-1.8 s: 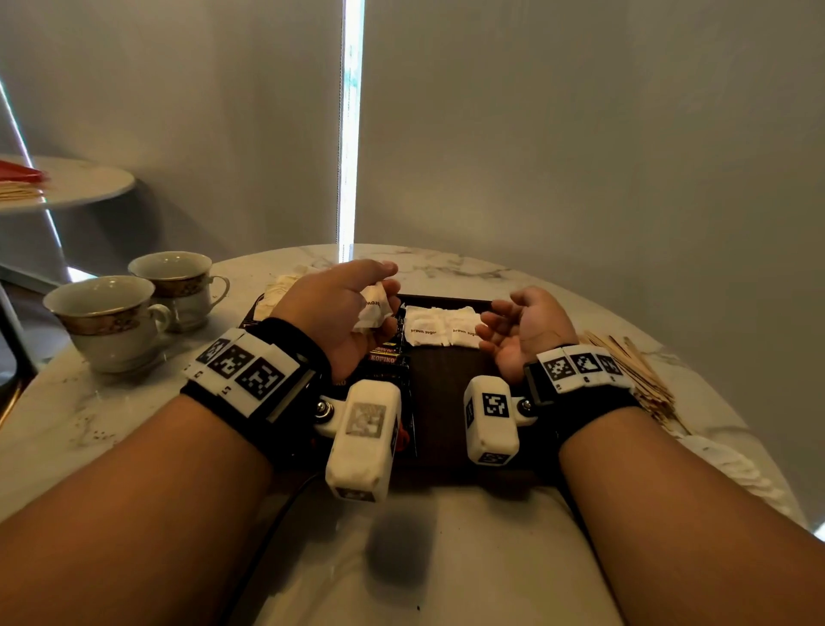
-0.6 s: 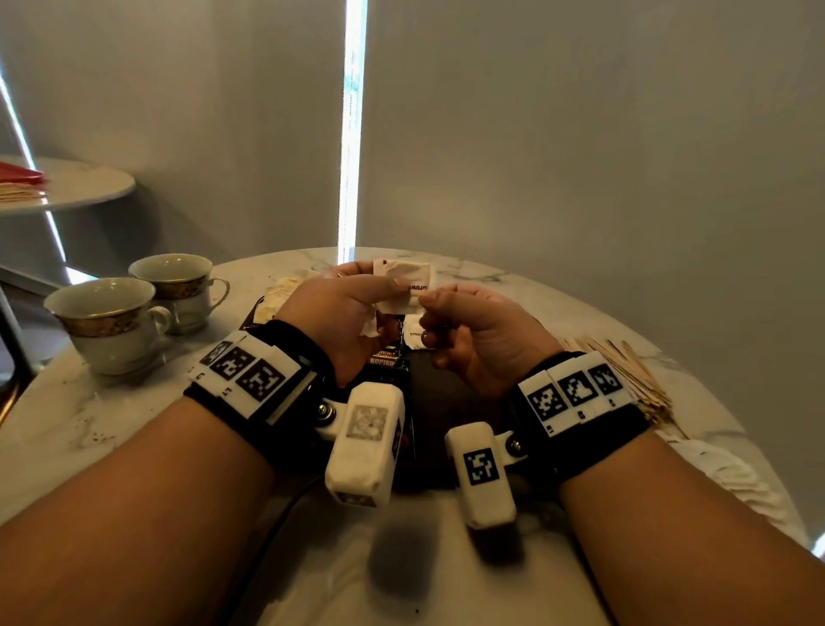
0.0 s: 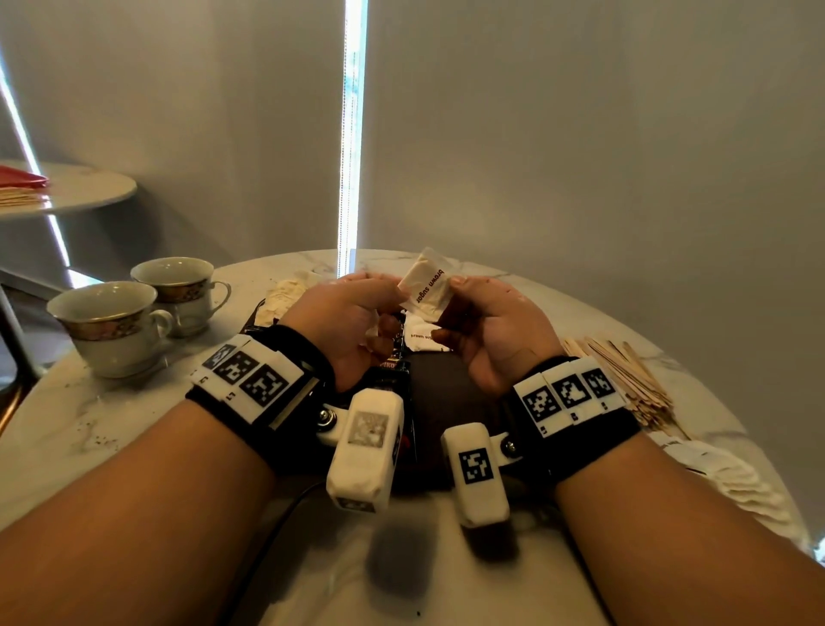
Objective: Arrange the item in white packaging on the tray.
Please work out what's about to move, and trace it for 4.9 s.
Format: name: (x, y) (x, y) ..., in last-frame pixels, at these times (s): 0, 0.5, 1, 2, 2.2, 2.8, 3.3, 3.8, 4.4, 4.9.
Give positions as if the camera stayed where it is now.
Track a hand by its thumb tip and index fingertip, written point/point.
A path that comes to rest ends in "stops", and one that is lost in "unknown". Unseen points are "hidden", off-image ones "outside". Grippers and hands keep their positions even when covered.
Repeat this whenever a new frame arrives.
white brown-sugar packet: (427, 285) (435, 308) (428, 291) (431, 332) (431, 344) (425, 335) (424, 337) stops
white brown-sugar packet: hidden hidden hidden hidden hidden hidden hidden hidden (379, 306) (406, 288)
left hand: (406, 294)/(404, 289) (423, 290)/(418, 286) (417, 274)/(412, 277) (396, 276)/(384, 276) (396, 276)/(381, 277) (397, 278)/(385, 279) (398, 277)/(385, 280) (393, 278)/(382, 279) (362, 289)/(387, 271) (410, 283)/(409, 265)
right hand: (449, 281)/(445, 283) (443, 274)/(430, 284) (433, 294)/(428, 290) (457, 342)/(455, 336) (457, 353)/(450, 336) (456, 359)/(434, 346) (453, 343)/(442, 341) (444, 341)/(441, 335) (447, 330)/(440, 330) (416, 301)/(419, 302)

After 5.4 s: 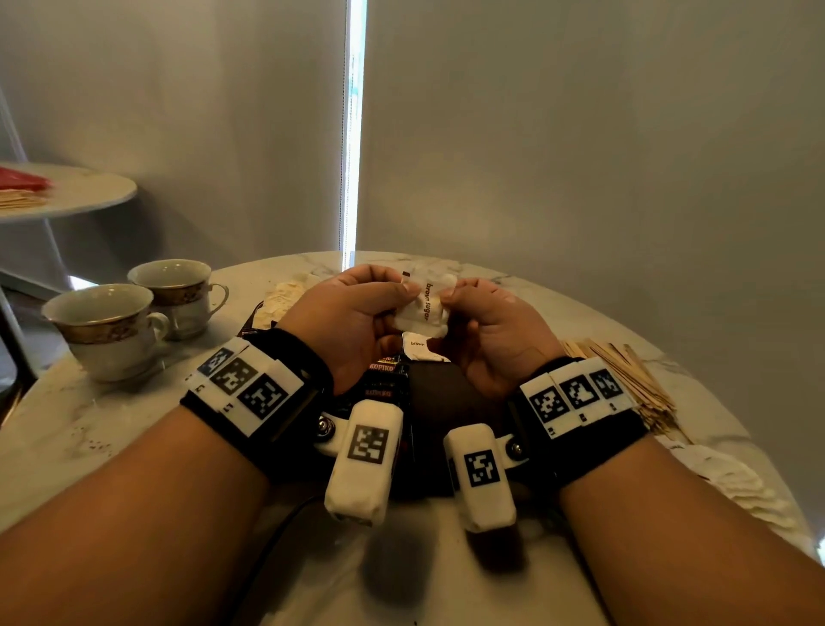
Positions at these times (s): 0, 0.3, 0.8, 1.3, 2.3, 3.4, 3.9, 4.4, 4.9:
white brown-sugar packet: (424, 301) (426, 307) (424, 297) (423, 299) (477, 337) (470, 343) stops
left hand: (416, 290)/(407, 285) (417, 285)/(409, 282) (413, 281)/(404, 276) (401, 280)/(398, 284) (393, 275)/(392, 276) (395, 275)/(392, 278) (394, 276)/(392, 279) (393, 276)/(395, 280) (383, 247)/(417, 280)
right hand: (438, 297)/(440, 296) (437, 294)/(437, 285) (444, 294)/(444, 292) (442, 292)/(439, 293) (495, 352)/(485, 339) (483, 338)/(481, 345) (487, 331)/(484, 337) (480, 324)/(473, 334) (442, 259)/(436, 294)

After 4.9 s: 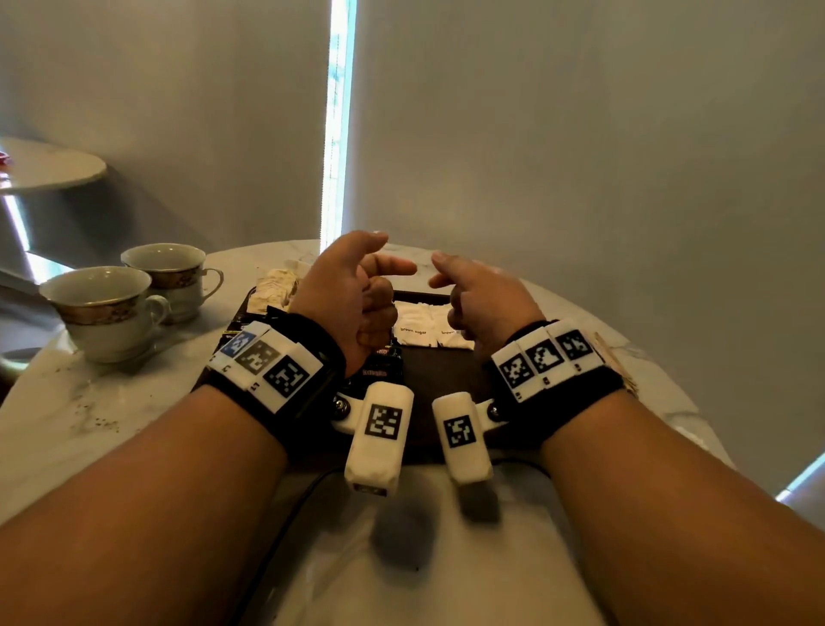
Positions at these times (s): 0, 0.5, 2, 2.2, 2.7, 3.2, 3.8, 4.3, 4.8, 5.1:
bunch of white sugar packets: (682, 450) (682, 450) (647, 460) (648, 464) (640, 445) (578, 294) (416, 321) (428, 361) (431, 345) (427, 346)
left hand: (383, 237)/(414, 268) (421, 254)/(438, 279) (428, 268)/(444, 295) (427, 268)/(445, 295) (431, 271)/(447, 298) (471, 280)/(494, 334) (418, 292)/(443, 307) (447, 344)/(467, 342) (431, 337)/(447, 345) (426, 335)/(461, 329)
right hand: (436, 249)/(429, 281) (612, 371)/(613, 374) (656, 524)/(628, 431) (668, 534)/(622, 424) (650, 474)/(635, 442) (570, 329)/(568, 306) (436, 286)/(430, 275) (423, 373)/(423, 323) (419, 356)/(435, 300) (416, 369)/(410, 313)

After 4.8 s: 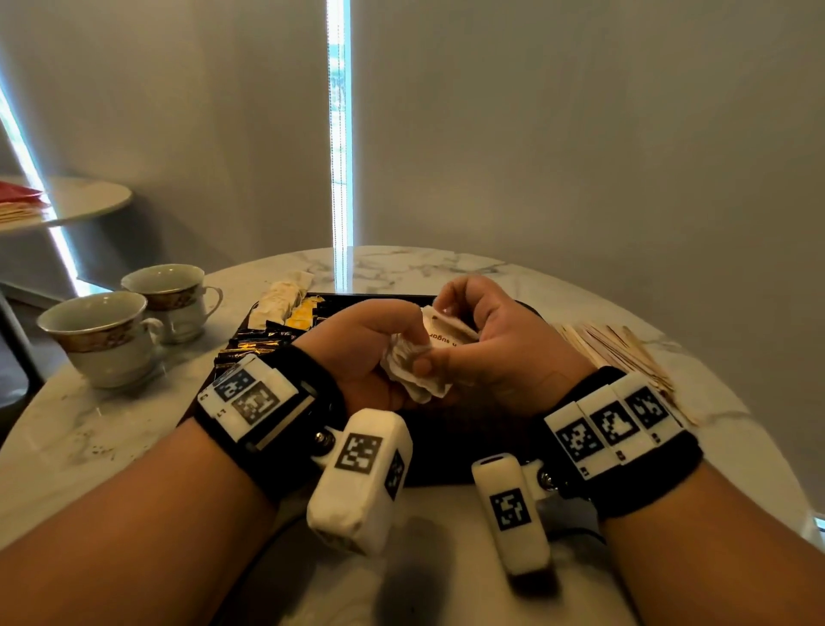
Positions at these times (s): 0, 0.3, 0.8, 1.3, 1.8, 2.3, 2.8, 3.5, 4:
bunch of white sugar packets: (425, 355) (422, 357) (428, 347) (433, 328) (438, 337) (440, 327) (432, 330) (368, 281) (367, 277)
left hand: (425, 347)/(445, 353) (423, 344)/(461, 335) (430, 331)/(467, 321) (426, 304)/(471, 318) (433, 328)/(480, 331) (438, 301)/(481, 323) (450, 291)/(484, 325) (363, 267)/(379, 255) (364, 270)/(384, 254)
right hand: (411, 369)/(428, 306) (408, 383)/(400, 322) (406, 372)/(404, 298) (419, 351)/(418, 298) (420, 357)/(410, 286) (423, 356)/(414, 282) (422, 364)/(413, 281) (431, 482)/(395, 457) (388, 470)/(420, 460)

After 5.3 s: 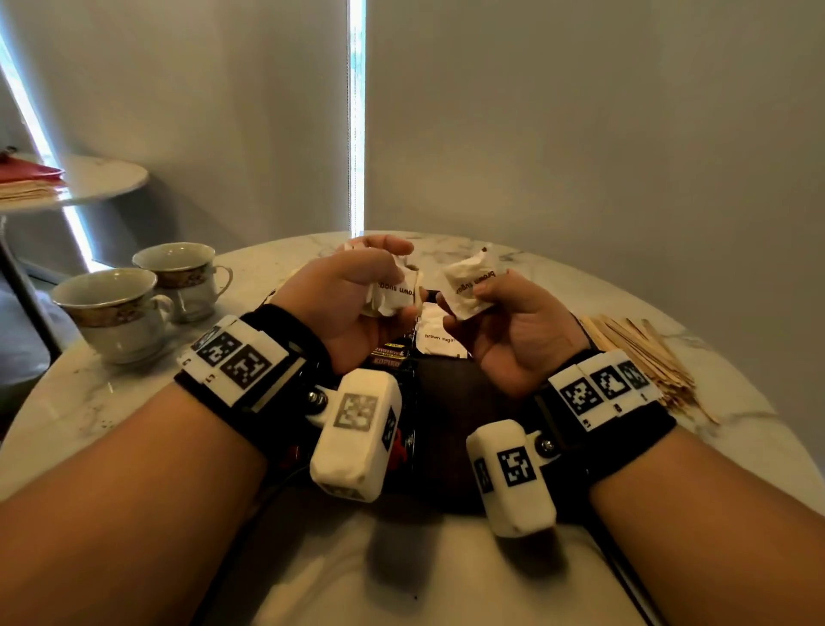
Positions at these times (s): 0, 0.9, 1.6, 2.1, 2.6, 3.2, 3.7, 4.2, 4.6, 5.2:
bunch of white sugar packets: (392, 290) (410, 305) (376, 267) (369, 265) (368, 267) (368, 268) (372, 270) (405, 299) (406, 305) (413, 312)
white brown-sugar packet: (468, 283) (453, 280) (446, 333) (439, 337) (441, 342) (442, 343) (437, 344) (445, 350) stops
white brown-sugar packet: hidden hidden hidden hidden hidden hidden hidden (441, 271) (452, 272) (481, 311)
left hand: (405, 279)/(416, 250) (431, 273)/(425, 272) (387, 224)/(389, 244) (384, 225)/(382, 240) (381, 228)/(382, 243) (382, 231)/(384, 242) (379, 239)/(390, 243) (422, 265)/(445, 253) (426, 270)/(434, 259) (466, 272)/(447, 277)
right hand: (469, 289)/(462, 272) (457, 277)/(447, 280) (464, 338)/(458, 323) (461, 349)/(448, 329) (461, 328)/(459, 331) (467, 324)/(460, 330) (460, 319)/(447, 335) (477, 271)/(467, 284) (478, 283)/(473, 284) (473, 276)/(470, 272)

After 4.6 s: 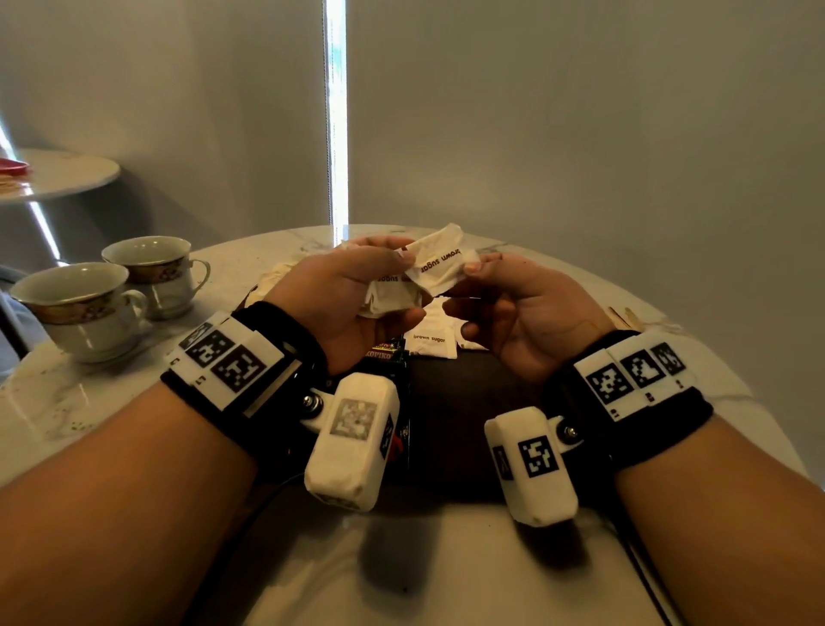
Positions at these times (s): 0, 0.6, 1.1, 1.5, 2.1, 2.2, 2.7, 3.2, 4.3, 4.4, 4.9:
bunch of white sugar packets: (391, 294) (398, 300) (388, 288) (391, 293) (378, 280) (377, 281) (378, 281) (378, 282) (390, 294) (390, 295) (394, 300)
white brown-sugar packet: (437, 259) (467, 298) (439, 261) (444, 273) (511, 297) (500, 316) (484, 335) (480, 336) (480, 343) stops
white brown-sugar packet: hidden hidden hidden hidden hidden hidden hidden hidden (417, 268) (423, 267) (438, 269)
left hand: (410, 257)/(418, 246) (450, 257)/(432, 265) (411, 250)/(411, 245) (421, 252)/(414, 255) (387, 260)/(398, 243) (388, 260)/(399, 245) (388, 258)/(398, 245) (389, 261)/(403, 248) (405, 266)/(421, 242) (409, 265)/(423, 243) (421, 272)/(427, 251)
right hand: (463, 270)/(458, 271) (458, 263)/(455, 259) (461, 267)/(462, 263) (461, 266)/(461, 264) (521, 290)/(511, 284) (507, 306)/(496, 307) (501, 319)/(490, 322) (504, 323)/(490, 319) (486, 257)/(481, 271) (469, 265)/(458, 278) (469, 275)/(461, 275)

